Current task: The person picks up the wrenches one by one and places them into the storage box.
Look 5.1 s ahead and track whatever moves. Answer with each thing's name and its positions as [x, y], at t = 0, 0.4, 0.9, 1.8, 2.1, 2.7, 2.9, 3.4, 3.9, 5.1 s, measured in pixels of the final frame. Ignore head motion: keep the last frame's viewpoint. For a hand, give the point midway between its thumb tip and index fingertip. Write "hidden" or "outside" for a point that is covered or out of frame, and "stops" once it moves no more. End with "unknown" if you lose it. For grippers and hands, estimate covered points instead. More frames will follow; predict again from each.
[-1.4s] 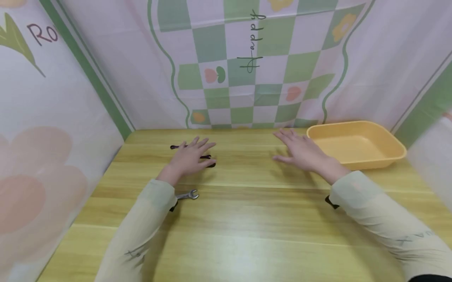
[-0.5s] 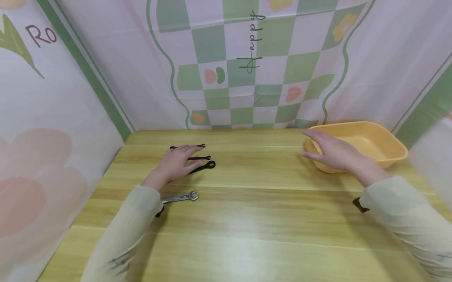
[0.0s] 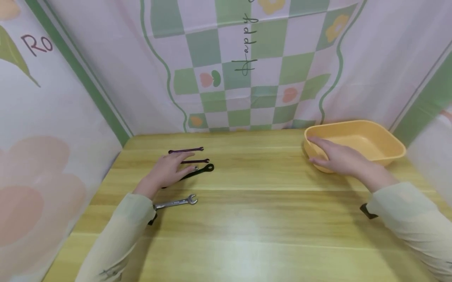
orange plastic storage box: [355, 144] [355, 144] [355, 144] [352, 145] [351, 146] [346, 147] [344, 147] [340, 149] [335, 151] [314, 155]
left hand: [204, 160] [201, 164] [198, 170] [197, 174] stops
right hand: [318, 148] [320, 153] [320, 155] [323, 157] [323, 158] [317, 158] [314, 158] [310, 160] [303, 161] [282, 164]

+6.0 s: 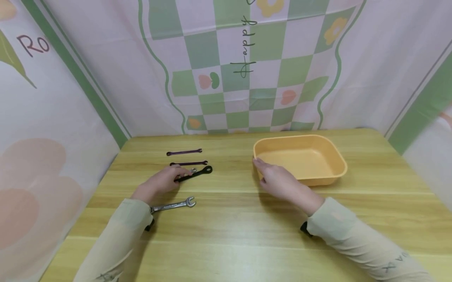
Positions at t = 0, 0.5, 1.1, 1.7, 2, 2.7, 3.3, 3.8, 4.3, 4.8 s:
orange plastic storage box: [300, 159] [292, 161] [287, 162] [282, 163] stops
right hand: [267, 168] [259, 170] [253, 171] [248, 172] [247, 172] [261, 163] [290, 155] [319, 158] [328, 163] [328, 166]

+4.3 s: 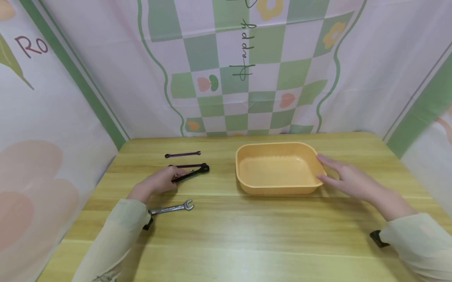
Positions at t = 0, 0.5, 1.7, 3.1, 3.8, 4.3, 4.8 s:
large black combination wrench: [184, 176] [184, 173] [195, 164] [226, 157] [241, 161] [252, 163] [260, 166]
left hand: [191, 179] [191, 176] [205, 165] [233, 158] [248, 163] [258, 164] [266, 166]

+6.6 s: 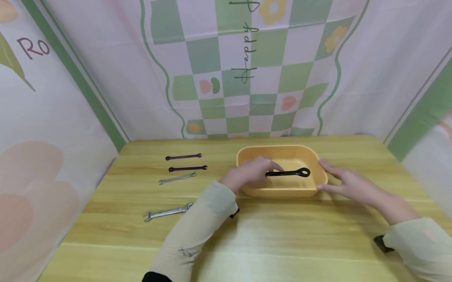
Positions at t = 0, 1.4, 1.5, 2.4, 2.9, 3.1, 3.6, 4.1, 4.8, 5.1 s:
large black combination wrench: [278, 174] [277, 181] stops
left hand: [284, 175] [283, 182] [284, 183] [284, 185] [283, 184] [283, 184] [285, 182] [288, 179] [285, 170] [281, 168]

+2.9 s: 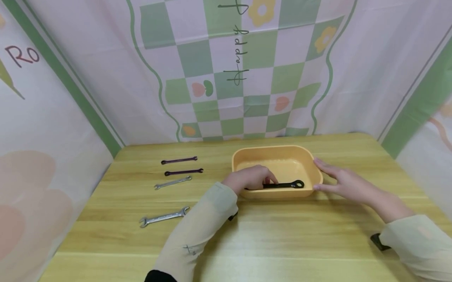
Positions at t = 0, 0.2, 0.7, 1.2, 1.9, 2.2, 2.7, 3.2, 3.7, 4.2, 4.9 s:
left hand: [279, 185] [279, 185] [280, 182] [283, 179] [280, 170] [276, 168] [264, 167] [256, 164] [236, 158] [221, 161] [203, 169]

